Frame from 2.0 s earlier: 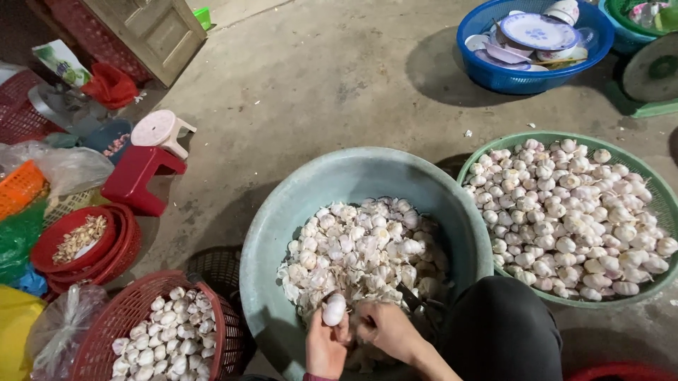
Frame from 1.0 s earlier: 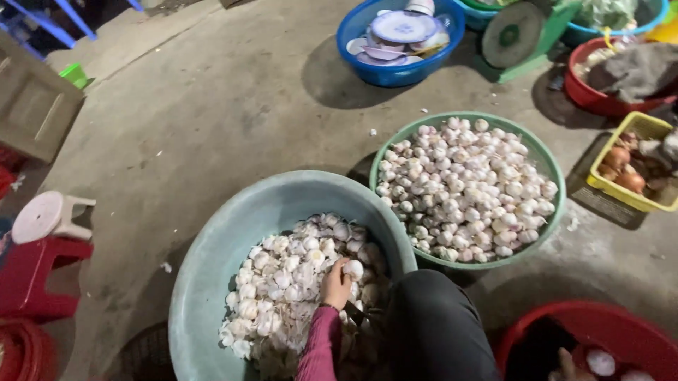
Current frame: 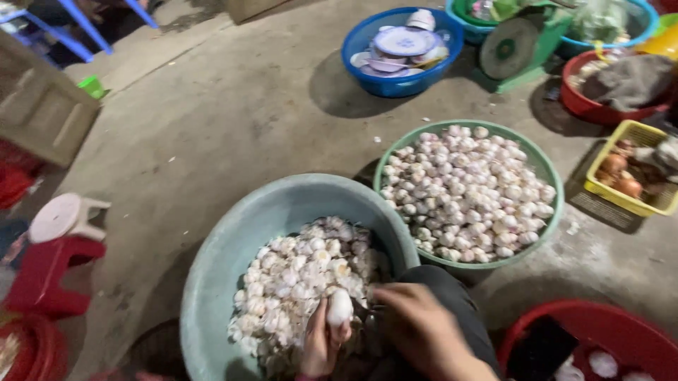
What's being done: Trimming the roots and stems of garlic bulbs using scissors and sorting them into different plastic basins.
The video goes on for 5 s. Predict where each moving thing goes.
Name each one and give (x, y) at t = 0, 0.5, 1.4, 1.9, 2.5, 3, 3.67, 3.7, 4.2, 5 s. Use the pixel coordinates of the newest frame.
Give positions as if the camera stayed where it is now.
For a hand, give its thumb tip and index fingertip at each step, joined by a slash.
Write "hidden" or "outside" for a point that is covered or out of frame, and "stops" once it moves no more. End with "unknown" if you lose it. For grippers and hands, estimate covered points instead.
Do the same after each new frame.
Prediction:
white garlic bulb: (339, 307) (318, 362) (319, 367) (320, 364) (320, 368) (320, 345) (311, 351) (311, 352) (310, 344) (308, 345)
left hand: (323, 300)/(338, 304) (293, 344)/(311, 329) (320, 366)/(316, 338) (318, 359)/(320, 338) (294, 361)/(318, 342) (304, 350)/(309, 338) (302, 358)/(317, 359) (298, 357)/(314, 358) (305, 370)/(300, 347) (308, 356)/(304, 340)
right hand: (386, 324)/(378, 295) (318, 327)/(316, 344) (315, 341)/(332, 363) (320, 333)/(333, 360) (322, 335)/(322, 364) (321, 324)/(312, 332) (317, 337)/(312, 335) (316, 338)/(310, 334) (313, 347)/(305, 324) (312, 343)/(303, 324)

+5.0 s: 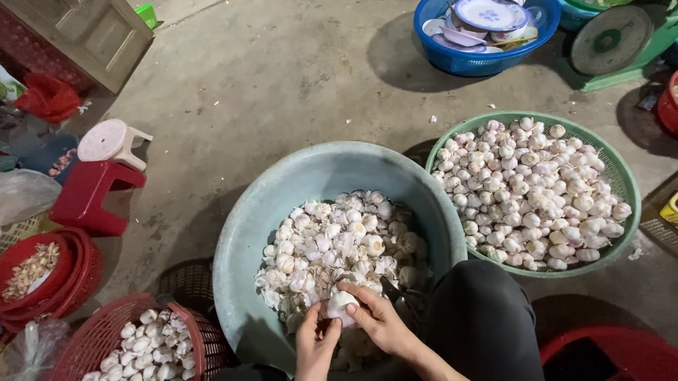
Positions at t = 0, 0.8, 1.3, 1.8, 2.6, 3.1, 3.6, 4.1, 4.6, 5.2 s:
white garlic bulb: hidden hidden (328, 305) (321, 317) (308, 322) (329, 307) (325, 316) (326, 326) (329, 320) (412, 292)
left hand: (339, 317)/(335, 301) (227, 359)/(229, 353) (317, 329)/(309, 301) (319, 332)/(305, 301) (287, 321)/(301, 311) (354, 334)/(313, 297) (310, 326)/(315, 321) (309, 317)/(315, 328) (302, 323)/(318, 355) (323, 311)/(327, 323)
right hand: (349, 306)/(340, 286) (362, 314)/(346, 300) (325, 314)/(329, 311) (333, 302)/(321, 301) (315, 342)/(311, 295) (339, 289)/(315, 296) (327, 313)/(310, 316) (331, 301)/(331, 297) (335, 299)/(320, 300) (418, 301)/(420, 276)

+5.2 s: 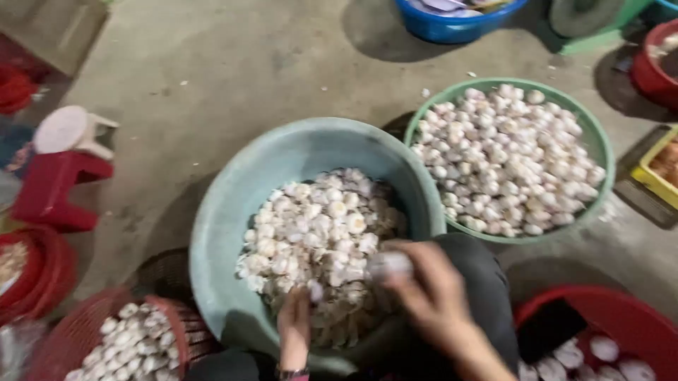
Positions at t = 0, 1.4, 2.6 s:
white garlic bulb: (312, 291) (332, 286) (342, 292)
left hand: (306, 292)/(310, 303) (314, 272)/(325, 275) (329, 272)/(330, 269)
right hand: (394, 277)/(396, 251) (330, 304)/(327, 267) (345, 283)/(338, 281)

